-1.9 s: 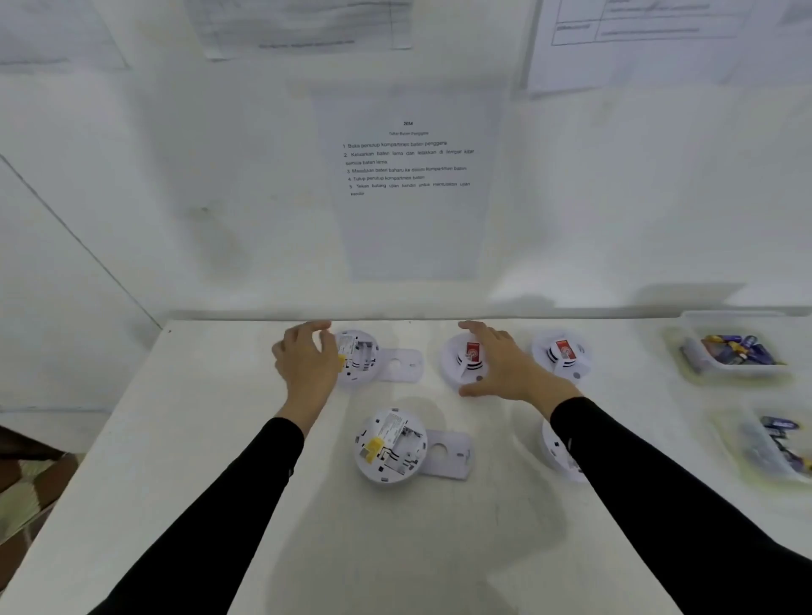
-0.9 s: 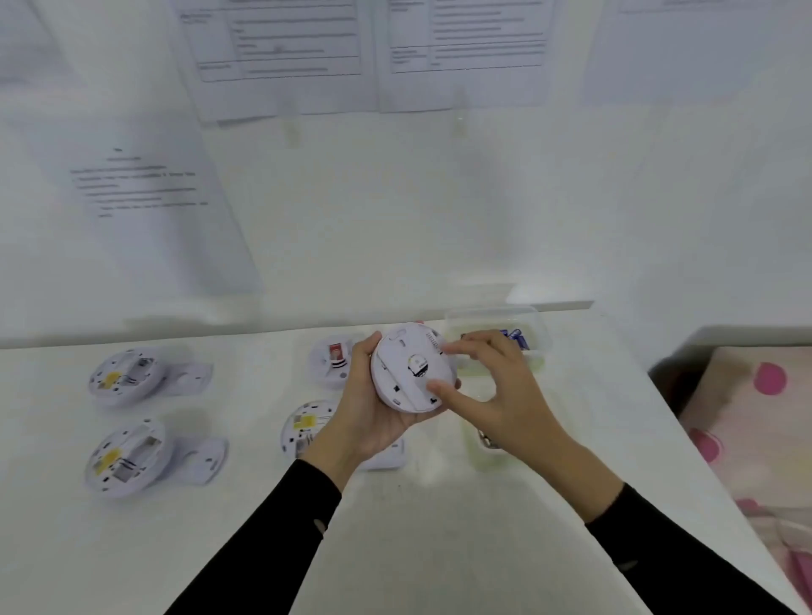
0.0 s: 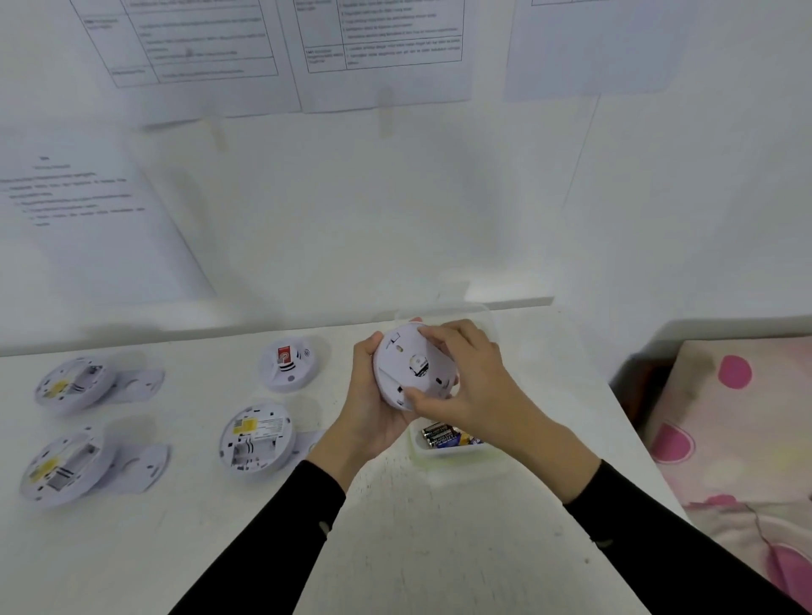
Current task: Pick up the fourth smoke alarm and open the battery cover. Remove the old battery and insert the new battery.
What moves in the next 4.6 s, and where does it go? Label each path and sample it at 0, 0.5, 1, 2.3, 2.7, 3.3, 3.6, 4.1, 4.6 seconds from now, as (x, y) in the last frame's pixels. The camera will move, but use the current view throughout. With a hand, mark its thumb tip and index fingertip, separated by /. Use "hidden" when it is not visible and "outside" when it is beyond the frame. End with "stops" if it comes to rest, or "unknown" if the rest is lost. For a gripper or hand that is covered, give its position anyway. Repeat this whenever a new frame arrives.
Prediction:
round white smoke alarm: (414, 366) (366, 363) (368, 381) (387, 373) (399, 371) (404, 374) (399, 370) (377, 372) (388, 370)
white plastic battery cover: (419, 365) (415, 465) (408, 522) stops
black AA battery: hidden (376, 366) (379, 385) (400, 377) (410, 380) (415, 384) (428, 394) (441, 415) hidden
black AA battery: hidden (383, 375) (385, 395) (409, 385) (422, 384) (427, 388) (415, 387) (397, 384) (410, 383)
left hand: (386, 335)/(428, 330) (336, 339)/(384, 340) (340, 355)/(391, 359) (349, 351)/(397, 340) (360, 345)/(409, 334) (373, 348)/(426, 350) (368, 348)/(422, 349) (343, 351)/(394, 348) (355, 351)/(403, 331)
right hand: (405, 396)/(416, 330) (414, 504)/(404, 428) (406, 520)/(409, 501) (384, 403)/(418, 360) (393, 406)/(424, 338) (415, 393)/(411, 352) (422, 392)/(415, 380) (447, 402)/(444, 407) (390, 432)/(427, 364)

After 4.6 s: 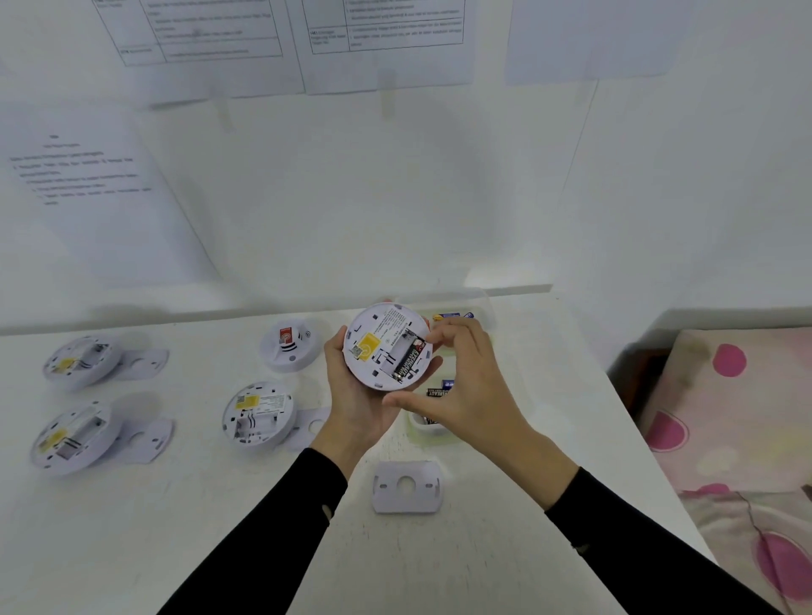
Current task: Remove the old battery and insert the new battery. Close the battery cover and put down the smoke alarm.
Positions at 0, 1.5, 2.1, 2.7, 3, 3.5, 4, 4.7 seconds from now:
round white smoke alarm: (387, 346) (402, 355) (369, 345) (352, 345) (333, 355) (170, 350) (158, 351) (189, 349)
white plastic battery cover: (406, 487) (406, 487) (406, 487) (404, 487) (401, 484) (272, 390) (211, 361) (238, 358)
black AA battery: (409, 359) (421, 365) (455, 373) hidden hidden hidden hidden hidden
left hand: (355, 326)/(402, 309) (368, 330)/(414, 321) (335, 327)/(379, 318) (319, 325)/(365, 318) (300, 336)/(350, 327) (131, 331)/(189, 323) (131, 329)/(156, 342) (162, 337)/(171, 357)
right hand: (388, 400)/(424, 338) (418, 353)/(433, 338) (463, 368)/(459, 365) (397, 498)/(392, 480) (394, 516)/(398, 494) (263, 412)/(263, 379) (203, 377)/(205, 350) (252, 364)/(286, 314)

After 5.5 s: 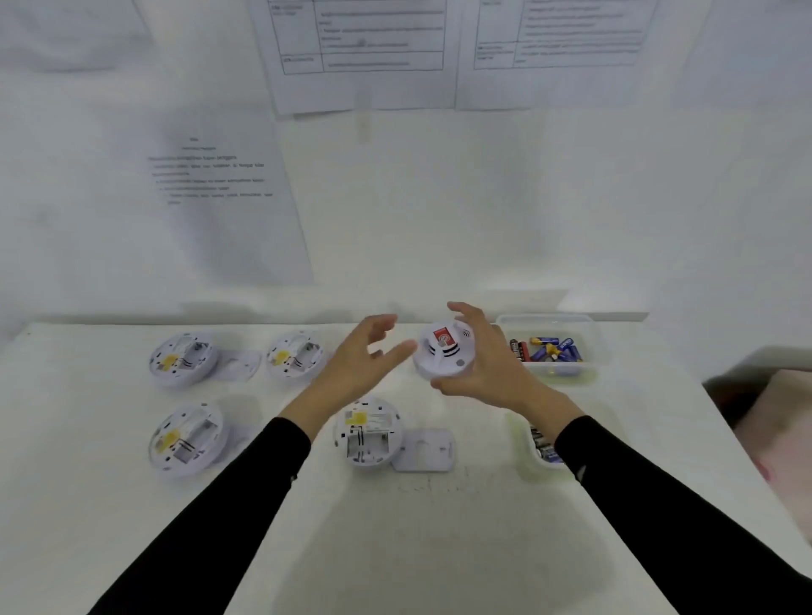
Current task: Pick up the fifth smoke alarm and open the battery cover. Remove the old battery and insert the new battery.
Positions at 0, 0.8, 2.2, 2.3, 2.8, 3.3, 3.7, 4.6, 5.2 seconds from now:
round white smoke alarm: (445, 350) (497, 367) (468, 374) (473, 378) (487, 384) (514, 384) (523, 380) (492, 370) (517, 369)
white plastic battery cover: hidden (520, 368) (522, 533) (518, 535) (522, 526) stops
black AA battery: hidden hidden (474, 383) (479, 388) (498, 395) (539, 402) (552, 397) (553, 422) hidden
black AA battery: hidden hidden (476, 394) (481, 399) (501, 408) (537, 410) (541, 404) (508, 387) (540, 389)
left hand: (414, 343)/(398, 321) (471, 338)/(519, 342) (443, 345)/(493, 355) (448, 349)/(497, 358) (463, 358)/(513, 360) (490, 365)/(529, 349) (512, 362)/(526, 340) (469, 350)/(508, 344) (499, 351)/(529, 328)
right hand: (434, 383)/(447, 305) (527, 400)/(534, 352) (536, 562)/(507, 507) (538, 567)/(511, 523) (537, 422)/(544, 396) (519, 416)/(552, 362) (524, 414)/(561, 362) (559, 421)/(552, 409) (533, 394)/(549, 382)

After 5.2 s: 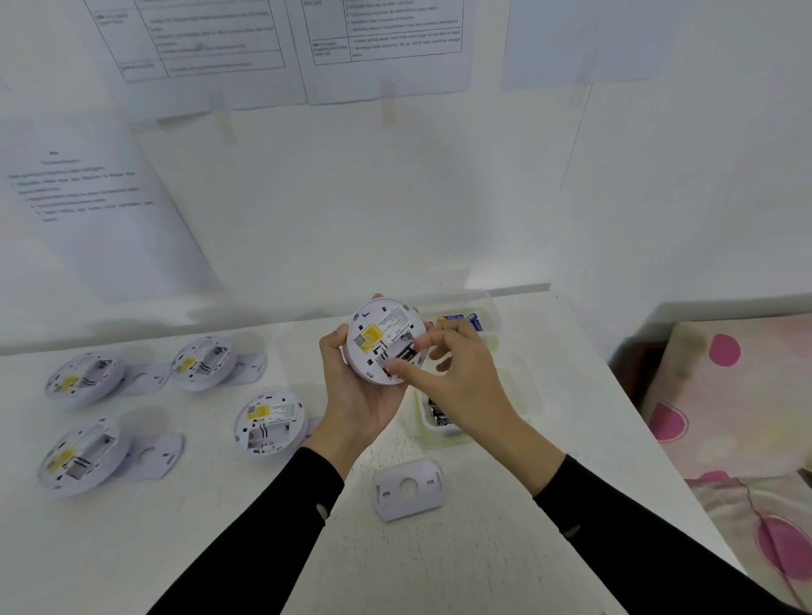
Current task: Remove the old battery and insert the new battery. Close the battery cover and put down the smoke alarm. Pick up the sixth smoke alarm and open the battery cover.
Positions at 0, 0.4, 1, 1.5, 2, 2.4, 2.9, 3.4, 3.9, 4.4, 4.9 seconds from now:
round white smoke alarm: (386, 341) (395, 344) (372, 344) (359, 350) (316, 353) (296, 332) (309, 343) stops
round white smoke alarm: (272, 425) (272, 425) (272, 425) (272, 425) (272, 425) (272, 425) (272, 425) (272, 425) (273, 422) (316, 354) (346, 305)
white plastic battery cover: (409, 488) (409, 488) (409, 488) (409, 488) (402, 491) (357, 363) (355, 356) (367, 352) stops
white plastic battery cover: (320, 431) (320, 431) (320, 431) (320, 431) (320, 431) (320, 431) (320, 431) (320, 431) (335, 445) (354, 449) (356, 447)
black AA battery: (405, 356) (409, 361) (436, 335) (448, 399) hidden hidden hidden hidden hidden hidden hidden
left hand: (358, 324)/(393, 302) (372, 323)/(394, 301) (341, 328)/(374, 317) (331, 332)/(375, 320) (279, 330)/(326, 333) (272, 320)/(288, 327) (288, 337)/(293, 344) (287, 354)/(274, 345) (298, 451)/(256, 393) (345, 380)/(295, 338) (372, 329)/(332, 291)
right hand: (392, 361)/(411, 349) (440, 349)/(419, 350) (443, 325)/(451, 319) (430, 393)/(429, 391) (404, 509)/(383, 470) (357, 383)/(345, 355) (357, 362)/(352, 348) (337, 395)/(332, 376) (344, 462)/(336, 434) (363, 462)/(350, 435) (429, 333)/(419, 331)

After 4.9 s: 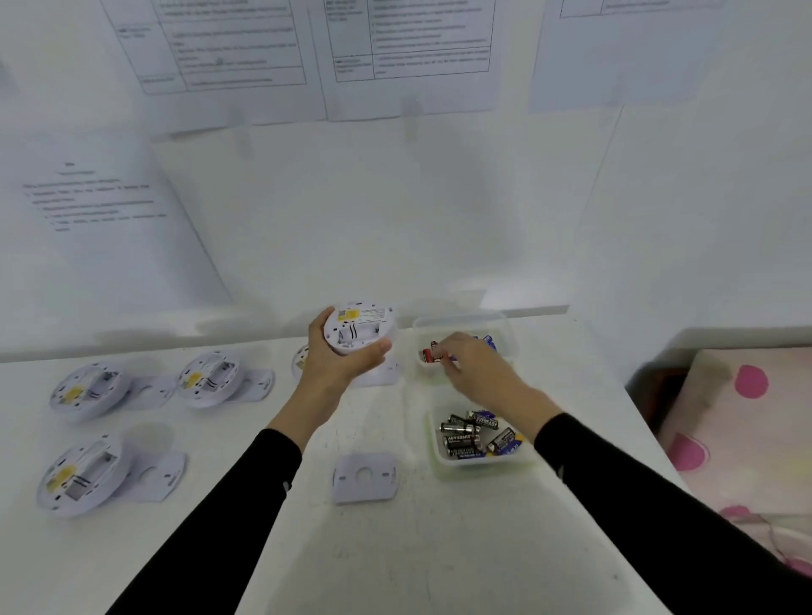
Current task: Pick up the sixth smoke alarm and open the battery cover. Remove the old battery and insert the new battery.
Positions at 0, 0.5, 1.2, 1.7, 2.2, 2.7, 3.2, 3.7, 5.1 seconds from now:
round white smoke alarm: (359, 327) (388, 315) (377, 313) (391, 316) (405, 325) (407, 321) (407, 323) (409, 322) (389, 318)
red AA battery: hidden hidden (435, 348) (421, 306) (405, 328) (411, 324) (408, 329) (413, 329) (392, 324)
left hand: (385, 354)/(345, 311) (412, 341)/(375, 298) (405, 346)/(359, 296) (420, 352)/(372, 296) (433, 360)/(393, 300) (431, 347)/(394, 300) (396, 325)/(400, 300) (398, 324)/(391, 292) (368, 312)/(372, 290)
right hand: (444, 358)/(433, 355) (468, 367)/(455, 368) (428, 360)/(432, 349) (426, 310)/(430, 299) (401, 325)/(397, 327) (397, 326)/(392, 314) (418, 310)/(413, 291) (431, 318)/(422, 299) (439, 313)/(431, 297)

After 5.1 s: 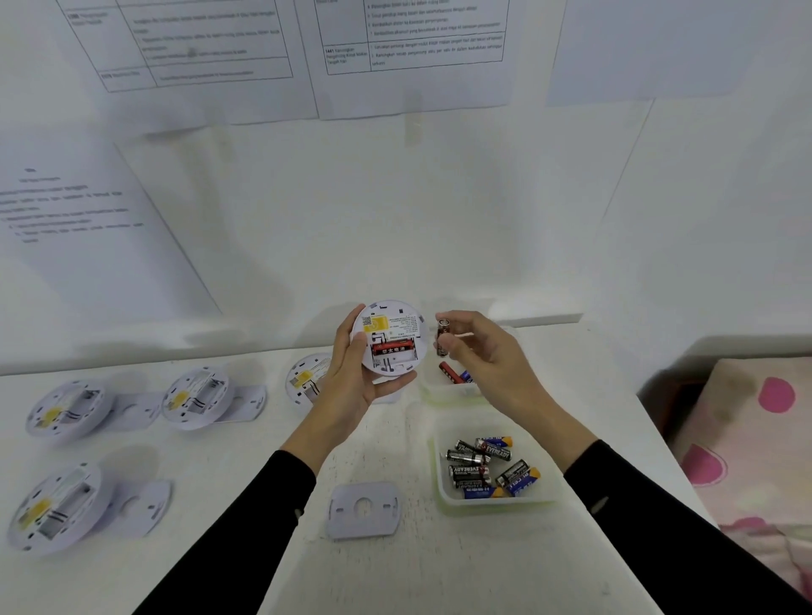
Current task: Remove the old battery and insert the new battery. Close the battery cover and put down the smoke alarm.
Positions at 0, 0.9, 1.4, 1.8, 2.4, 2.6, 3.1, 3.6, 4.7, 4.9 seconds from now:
round white smoke alarm: (390, 337) (396, 333) (400, 337) (401, 338) (342, 380) (286, 394) (251, 399) (313, 407) (334, 395) (338, 395)
white plastic battery cover: (364, 510) (364, 510) (364, 510) (364, 510) (364, 510) (361, 513) (350, 462) (316, 407) (338, 390) (342, 390)
red AA battery: (393, 345) (401, 340) (401, 344) (401, 345) (344, 384) (290, 397) (256, 405) (320, 403) (337, 396) (341, 396)
black AA battery: (441, 337) (405, 352) (405, 356) (403, 357) (344, 395) (292, 408) (259, 417) hidden hidden hidden
left hand: (366, 332)/(371, 306) (376, 330)/(377, 303) (377, 331)/(381, 307) (379, 330)/(381, 304) (361, 426)/(328, 352) (310, 438)/(271, 366) (277, 447)/(232, 370) (343, 452)/(289, 377) (305, 386)/(320, 364) (309, 386)/(324, 365)
right hand: (446, 335)/(436, 316) (415, 350)/(425, 347) (422, 346)/(427, 330) (418, 351)/(423, 334) (383, 379)/(381, 368) (351, 511)/(349, 477) (337, 496)/(347, 439) (287, 437)/(321, 383) (359, 382)/(364, 360) (369, 388)/(362, 368)

